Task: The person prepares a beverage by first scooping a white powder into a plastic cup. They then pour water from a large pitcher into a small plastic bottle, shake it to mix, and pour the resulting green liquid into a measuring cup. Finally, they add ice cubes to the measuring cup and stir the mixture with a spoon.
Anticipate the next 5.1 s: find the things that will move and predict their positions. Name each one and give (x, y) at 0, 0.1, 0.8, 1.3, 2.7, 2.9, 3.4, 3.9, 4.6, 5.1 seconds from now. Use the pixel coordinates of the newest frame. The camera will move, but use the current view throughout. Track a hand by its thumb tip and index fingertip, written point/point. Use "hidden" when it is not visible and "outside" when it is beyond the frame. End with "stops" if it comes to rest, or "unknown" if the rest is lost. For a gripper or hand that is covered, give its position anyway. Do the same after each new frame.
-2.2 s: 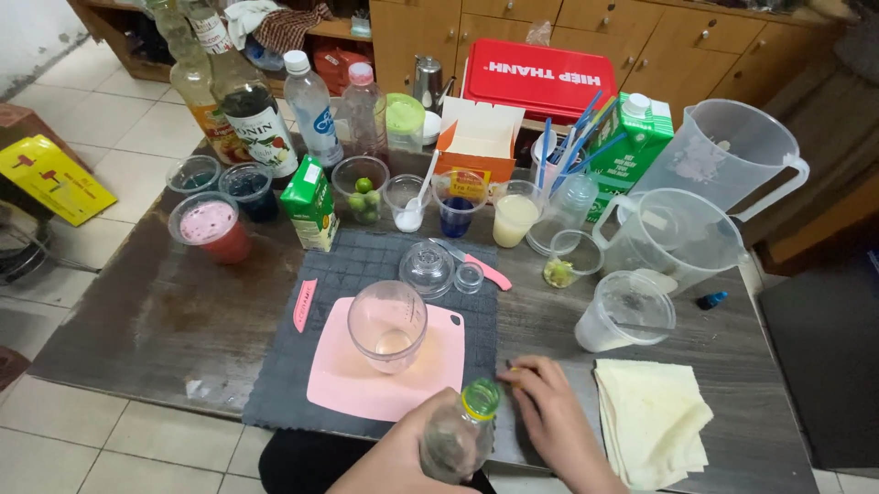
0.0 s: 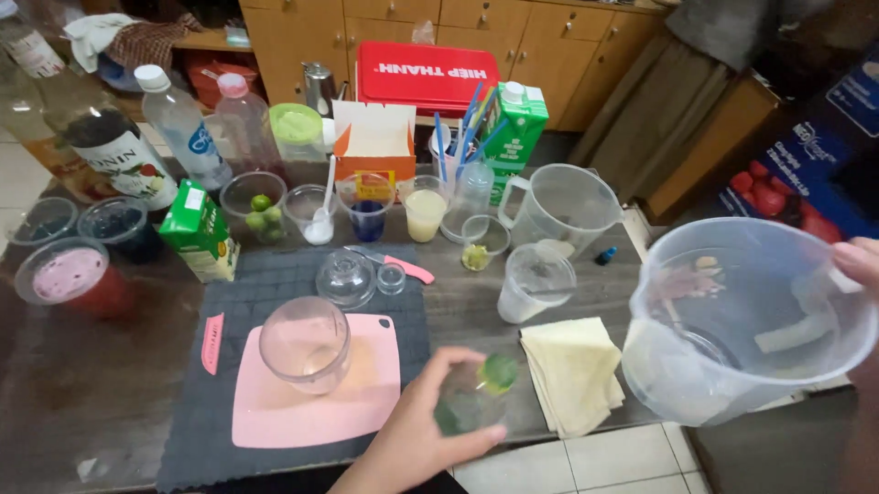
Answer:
small clear plastic bottle with yellow neck ring: (474, 398) (488, 393) (516, 362) (504, 359) stops
large clear plastic pitcher with flower print: hidden (736, 326) (687, 301) (659, 288) (648, 289) (646, 289) (643, 290) (638, 291) stops
left hand: (503, 434)/(485, 367) (515, 431)/(501, 362) (540, 398)/(530, 316) (528, 395)/(516, 312) (522, 395)/(511, 314) stops

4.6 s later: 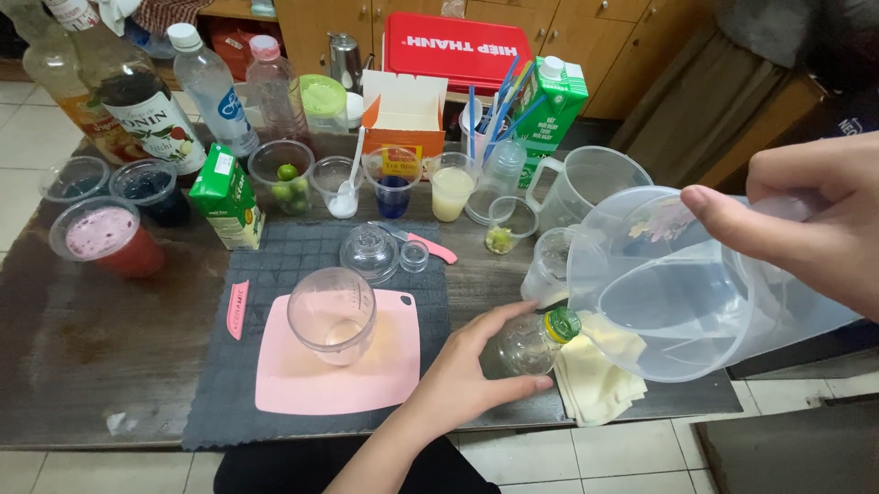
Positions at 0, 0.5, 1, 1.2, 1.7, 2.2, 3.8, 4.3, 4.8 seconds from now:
small clear plastic bottle with yellow neck ring: (525, 344) (524, 346) (523, 346) (524, 345) (524, 345) (523, 345) (469, 326) (456, 329) (471, 338)
large clear plastic pitcher with flower print: (692, 283) (688, 284) (685, 283) (684, 283) (683, 285) (669, 290) hidden hidden hidden
left hand: (546, 384)/(538, 305) (546, 385)/(537, 304) (547, 383)/(538, 304) (546, 384)/(539, 305) (547, 385)/(540, 306) (545, 385)/(537, 306) (503, 352)/(467, 283) (483, 343)/(459, 292) (507, 354)/(485, 286)

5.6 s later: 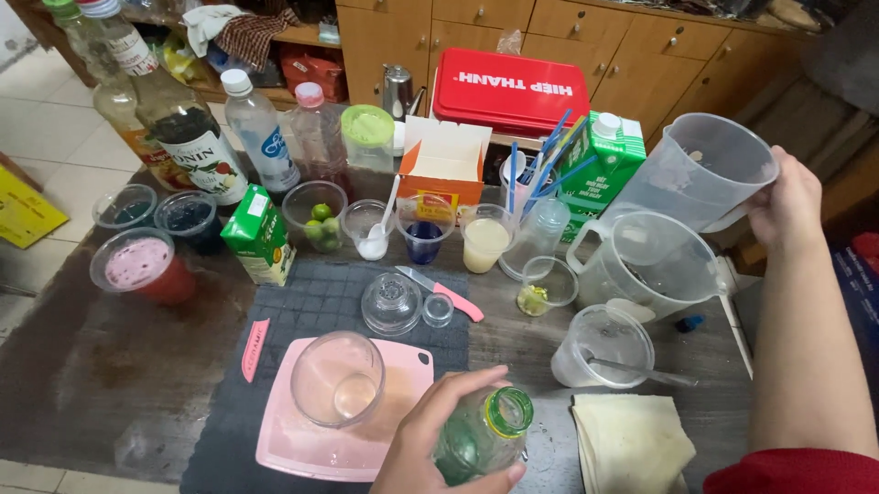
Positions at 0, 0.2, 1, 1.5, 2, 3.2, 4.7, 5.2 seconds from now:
small clear plastic bottle with yellow neck ring: (482, 435) (483, 437) (451, 442) (467, 435) (465, 443) (496, 461) (506, 470) (525, 468)
yellow bottle cap: hidden hidden hidden (493, 445) (486, 442) (543, 470) (561, 482) (584, 480)
left hand: (519, 467)/(507, 373) (521, 468)/(509, 375) (482, 479)/(457, 386) (482, 473)/(470, 404) (480, 479)/(471, 407) (488, 489)/(496, 418) outside/(514, 436) outside/(512, 426)
right hand: (761, 156)/(770, 171) (758, 146)/(754, 161) (500, 439)/(491, 408) (514, 474)/(483, 432) (459, 454)/(543, 447) outside/(546, 450) outside/(571, 464) (570, 476)/outside

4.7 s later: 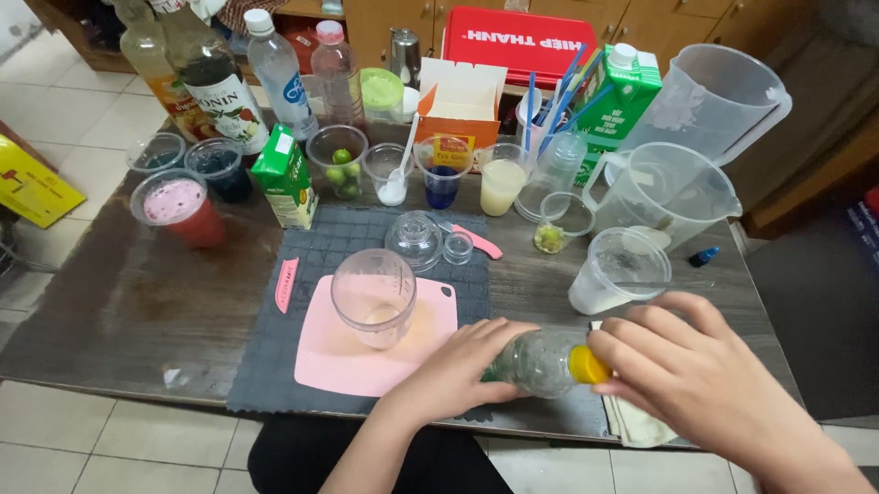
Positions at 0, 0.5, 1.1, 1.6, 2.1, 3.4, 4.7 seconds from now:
small clear plastic bottle with yellow neck ring: (536, 362) (553, 364) (527, 352) (470, 241) (489, 223) (500, 285) (528, 256)
yellow bottle cap: (589, 364) (609, 366) (629, 296) (579, 223) (553, 258) (604, 242) (644, 247)
left hand: (524, 395)/(541, 338) (531, 396)/(540, 328) (462, 448)/(425, 352) (323, 467)/(333, 459) (326, 463)/(335, 463) (336, 459)/(344, 453) (334, 459)/(343, 453)
right hand: (597, 384)/(598, 347) (596, 362)/(638, 379) (548, 370)/(550, 322) (522, 250)/(529, 226) (548, 275)/(509, 243) (563, 276)/(531, 292) (608, 269)/(559, 224)

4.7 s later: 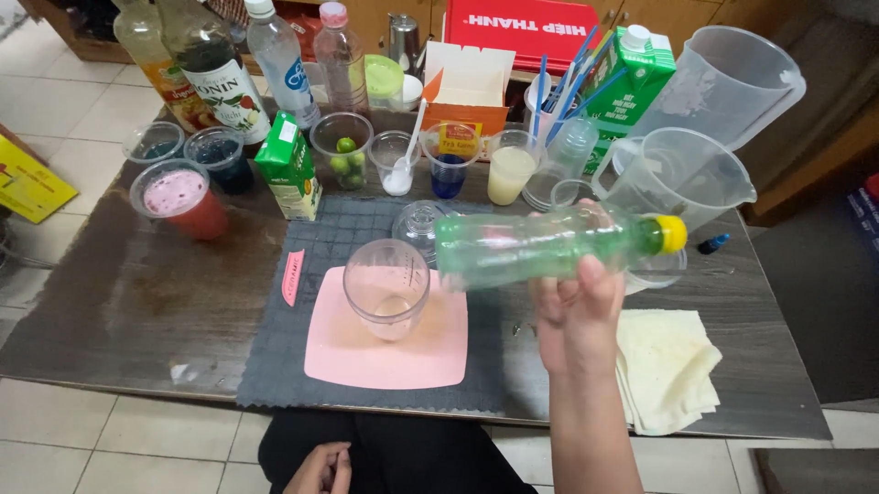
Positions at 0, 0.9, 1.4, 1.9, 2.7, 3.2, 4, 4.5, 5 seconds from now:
small clear plastic bottle with yellow neck ring: (547, 244) (545, 266) (529, 236) (530, 206) (533, 217) (537, 326) (489, 388) (461, 430) (426, 445)
yellow bottle cap: (669, 233) (619, 196) (608, 235) (598, 270) (627, 269) (599, 285) (531, 360) (492, 381) (452, 419)
right hand: (633, 256)/(578, 212) (619, 237)/(553, 218) (585, 236)/(546, 232) (582, 240)/(536, 218) (580, 247)/(541, 211) (520, 349)/(563, 281) (522, 327)/(576, 374) (476, 360)/(532, 383) (456, 437)/(438, 412)

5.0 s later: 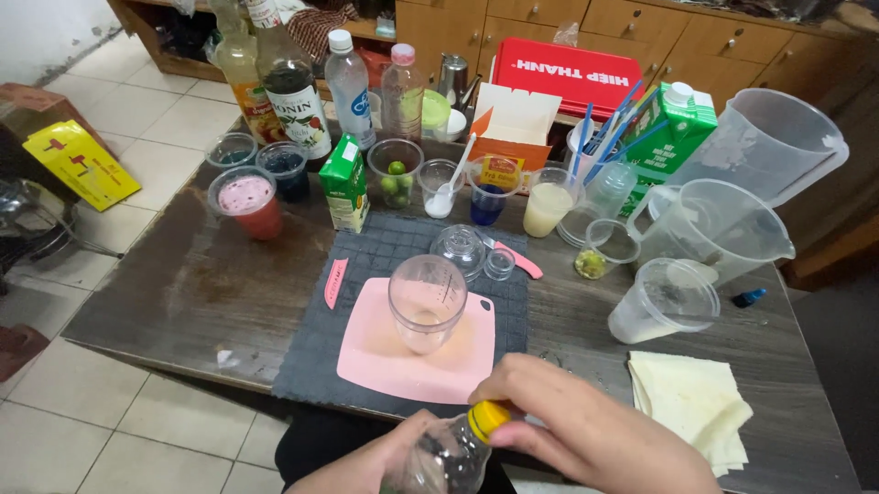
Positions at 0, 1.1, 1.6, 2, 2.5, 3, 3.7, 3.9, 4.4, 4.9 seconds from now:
small clear plastic bottle with yellow neck ring: (446, 457) (442, 451) (438, 448) (437, 443) (422, 418) (355, 332) (331, 220) (346, 194) (390, 202) (387, 204)
yellow bottle cap: (490, 419) (494, 404) (498, 392) (520, 384) (527, 357) (529, 346) (533, 344) (532, 345) (532, 350) (527, 352)
left hand: (450, 465)/(466, 443) outside/(470, 443) (421, 477)/(446, 436) (435, 461)/(450, 407) (423, 457)/(422, 385) (349, 380)/(337, 303) (279, 237)/(378, 230) (307, 212)/(388, 227) (361, 236)/(421, 239) (359, 233)/(409, 249)
right hand: (494, 434)/(476, 413) (477, 404)/(507, 407) (513, 415)/(478, 373) (518, 397)/(505, 383) (539, 370)/(534, 346) (538, 359)/(534, 335) (541, 359)/(539, 334) (539, 359)/(536, 335) (537, 364)/(539, 346) (531, 368)/(531, 351)

